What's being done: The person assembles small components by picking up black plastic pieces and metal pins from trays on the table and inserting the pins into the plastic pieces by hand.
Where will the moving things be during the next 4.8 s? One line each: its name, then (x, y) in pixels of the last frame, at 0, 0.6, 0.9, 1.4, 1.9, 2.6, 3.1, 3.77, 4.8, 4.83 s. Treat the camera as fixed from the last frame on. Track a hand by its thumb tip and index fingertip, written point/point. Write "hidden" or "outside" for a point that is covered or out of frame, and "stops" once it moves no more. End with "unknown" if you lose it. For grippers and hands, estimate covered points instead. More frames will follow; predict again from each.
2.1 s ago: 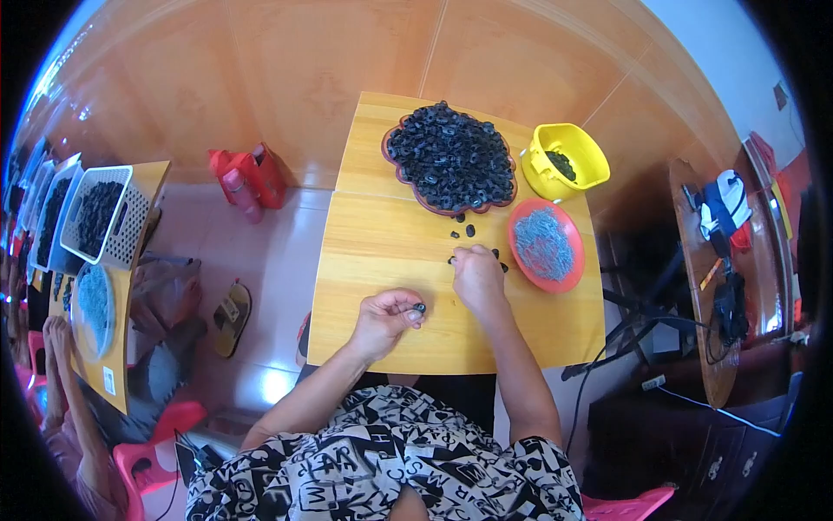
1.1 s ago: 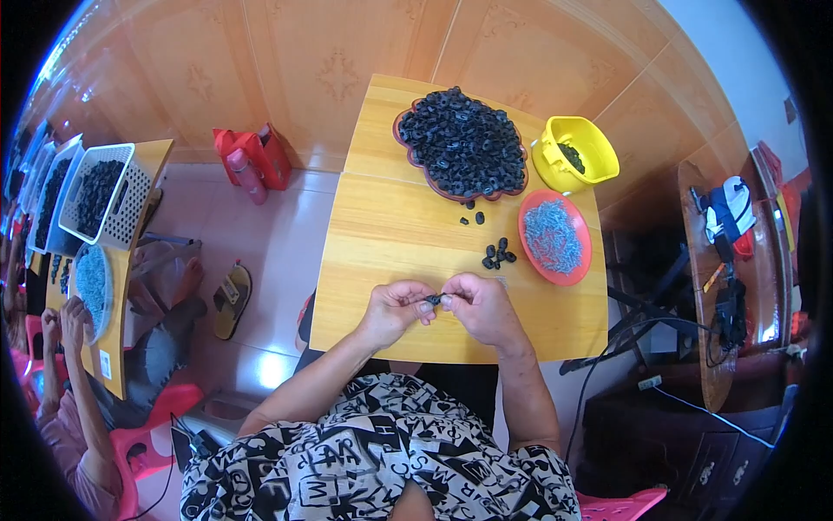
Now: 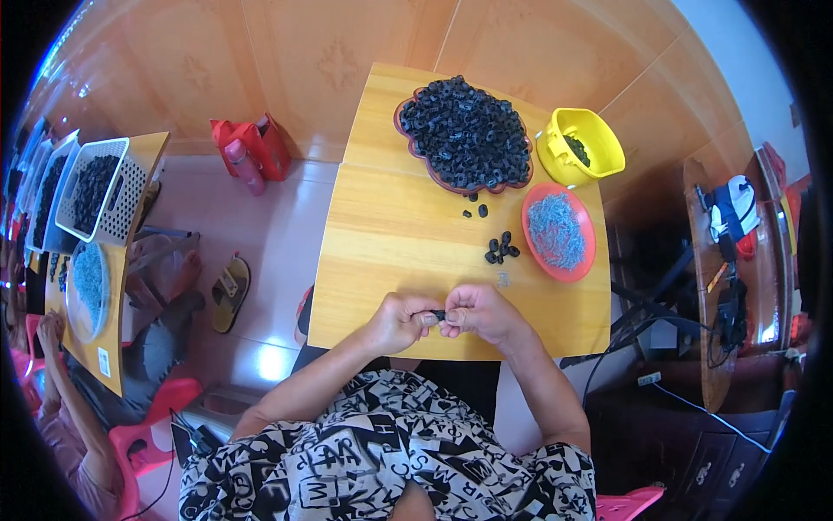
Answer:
black oval plastic housing: (436, 315) (436, 295) (434, 289) (436, 297) (439, 292) hidden hidden hidden hidden hidden
black oval plastic housing: (483, 210) (483, 210) (483, 210) (483, 210) (483, 210) (483, 210) hidden hidden (444, 278) (443, 278)
left hand: (435, 315)/(444, 315) (433, 302)/(439, 293) (430, 298)/(434, 282) (432, 306)/(438, 285) (434, 306)/(442, 284) (434, 305)/(437, 282) (483, 230)/(489, 216) (474, 256)/(481, 249) (439, 286)/(446, 272) (439, 286)/(446, 272)
right hand: (448, 315)/(449, 315) (462, 282)/(454, 288) (449, 298)/(444, 293) (447, 292)/(443, 294) (446, 299)/(441, 296) (560, 192)/(557, 197) (541, 253)/(542, 242) (548, 250)/(543, 244) (558, 244)/(556, 241) (555, 243)/(553, 241)

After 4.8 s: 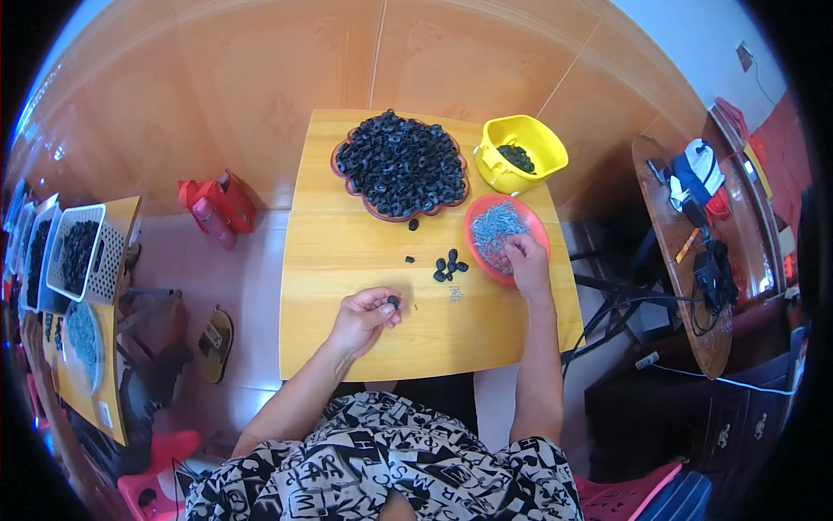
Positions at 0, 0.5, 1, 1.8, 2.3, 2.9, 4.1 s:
right hand: (504, 250)/(502, 249) (411, 302)/(411, 302) (419, 299)/(418, 299) (405, 297)/(404, 297) (402, 300)/(405, 300) (400, 301)/(402, 305) (419, 271)/(418, 267)

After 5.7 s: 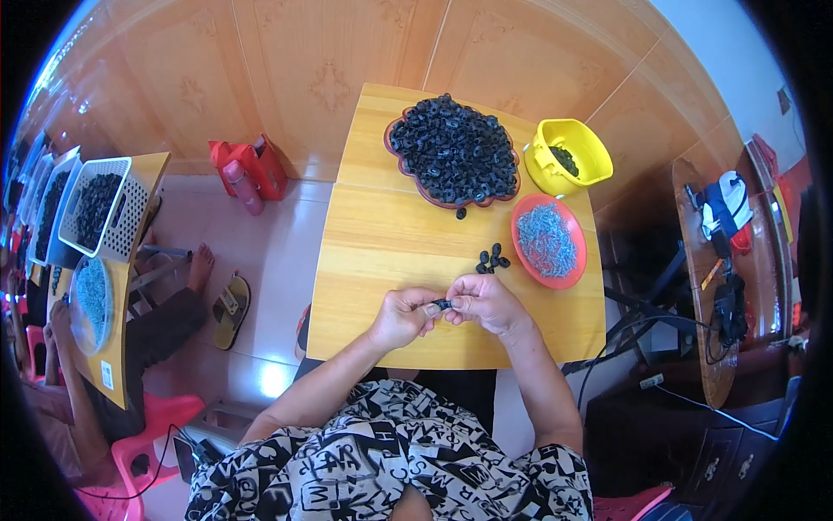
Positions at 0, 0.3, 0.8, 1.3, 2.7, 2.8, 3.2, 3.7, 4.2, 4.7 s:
black oval plastic housing: (461, 212) (461, 212) (461, 212) (461, 212) hidden hidden hidden hidden (433, 290) (428, 287)
left hand: (440, 305)/(445, 306) (441, 307)/(446, 305) (436, 297)/(443, 285) (438, 303)/(444, 291) (464, 236)/(468, 224) (464, 246)/(469, 238) (456, 286)/(469, 279) (465, 292)/(469, 283) (428, 294)/(433, 278) (423, 292)/(429, 280)
right hand: (452, 301)/(451, 303) (443, 303)/(447, 305) (457, 288)/(451, 287) (449, 284)/(442, 287) (543, 275)/(546, 267) (539, 268)/(542, 258) (533, 259)/(530, 255) (539, 261)/(540, 255) stops

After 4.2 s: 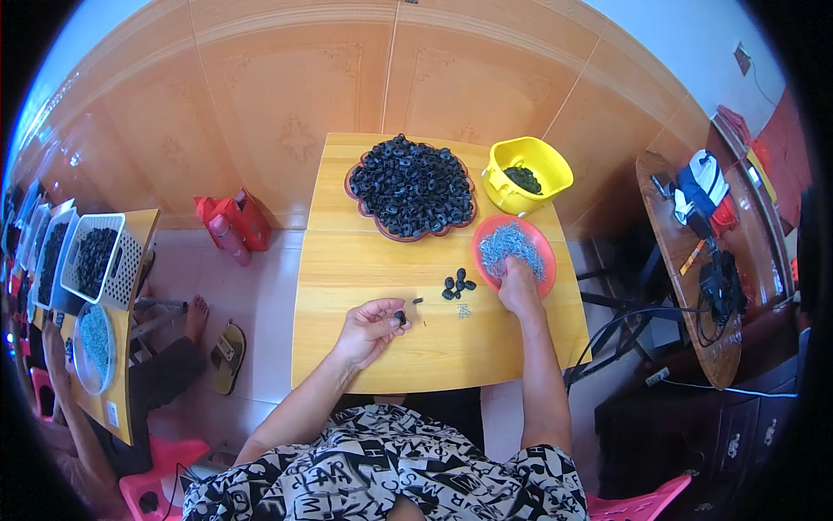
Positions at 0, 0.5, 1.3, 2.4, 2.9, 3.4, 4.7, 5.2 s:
black oval plastic housing: (400, 318) (396, 316) (391, 318) (396, 317) (386, 307) (390, 313) (399, 327) (397, 325)
small black plastic insert: (418, 300) (418, 300) (418, 300) (418, 300) (418, 300) (415, 307) (408, 327) (407, 325)
small metal pin: hidden hidden (503, 273) (401, 320) hidden hidden hidden hidden
left hand: (398, 322)/(401, 307) (394, 321)/(398, 309) (385, 323)/(390, 312) (393, 324)/(394, 314) (383, 315)/(383, 304) (385, 319)/(386, 309) (402, 329)/(405, 324) (401, 327)/(404, 323)
right hand: (511, 277)/(507, 270) (508, 281)/(510, 274) (508, 270)/(507, 269) (409, 325)/(408, 313) (443, 298)/(442, 290) (418, 311)/(413, 307) (413, 327)/(412, 324) (411, 321)/(408, 323)

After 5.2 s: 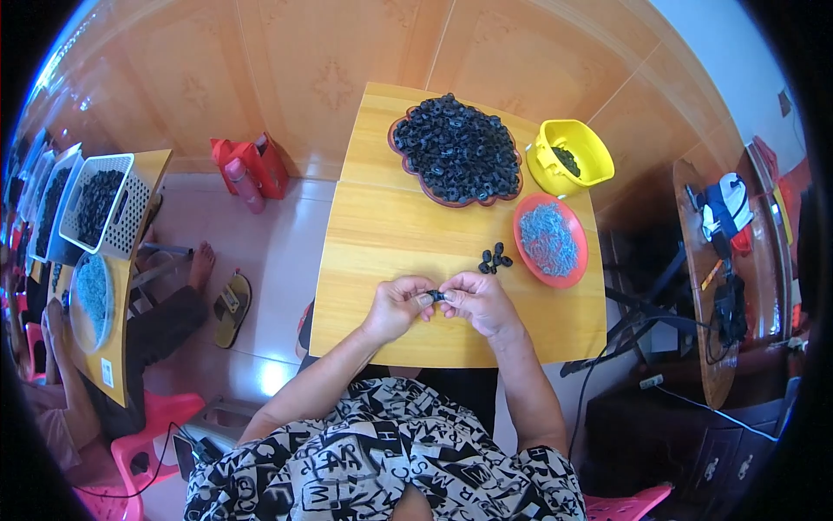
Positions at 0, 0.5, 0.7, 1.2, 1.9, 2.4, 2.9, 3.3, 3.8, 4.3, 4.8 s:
black oval plastic housing: (433, 296) (435, 298) (436, 296) (436, 285) (436, 287) (480, 238) hidden hidden hidden hidden hidden
left hand: (433, 296)/(437, 293) (433, 299)/(438, 299) (434, 298)/(439, 296) (430, 292)/(432, 282) (432, 296)/(436, 287) (429, 293)/(428, 275) (432, 296)/(432, 280) (443, 205)/(438, 168) (473, 136)/(452, 124) (465, 133)/(456, 130) (449, 126)/(451, 128)
right hand: (447, 292)/(443, 293) (440, 297)/(442, 298) (446, 294)/(444, 296) (452, 288)/(444, 285) (449, 281)/(443, 290) (491, 238)/(488, 243) (504, 171)/(512, 169) (483, 140)/(506, 124) (463, 145)/(472, 125) (462, 144)/(468, 131) (456, 146)/(465, 126)

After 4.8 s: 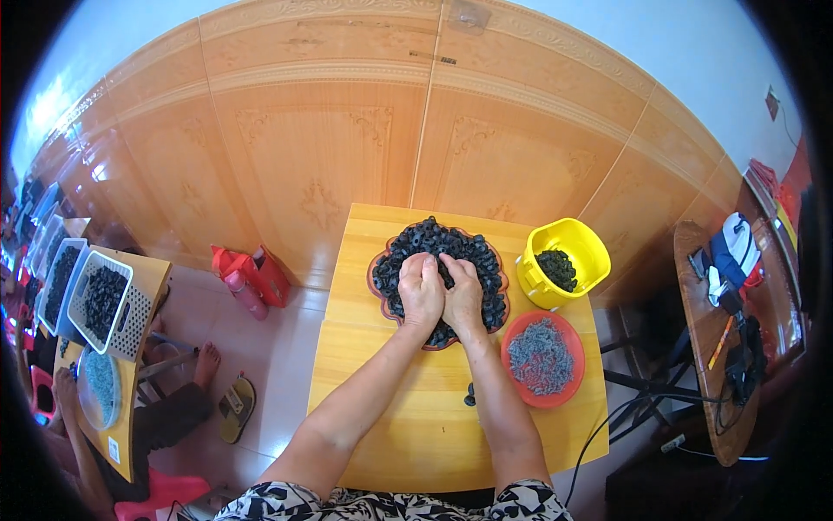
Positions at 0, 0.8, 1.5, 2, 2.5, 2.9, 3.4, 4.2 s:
handful of black plastic pieces: (444, 274) (467, 304) (438, 376) (427, 391) (432, 382) (440, 382) (438, 391) (435, 389)
left hand: (429, 261)/(432, 261) (462, 285)/(465, 288) (422, 362)/(434, 361) (401, 369)/(419, 366) (450, 418)/(445, 379) (450, 408)/(449, 373) (421, 395)/(421, 364) (417, 435)/(419, 427)
right hand: (438, 280)/(446, 257) (473, 292)/(470, 286) (442, 369)/(444, 363) (453, 375)/(450, 362) (482, 382)/(467, 369) (483, 410)/(485, 395) (465, 419)/(470, 399) (475, 445)/(474, 440)

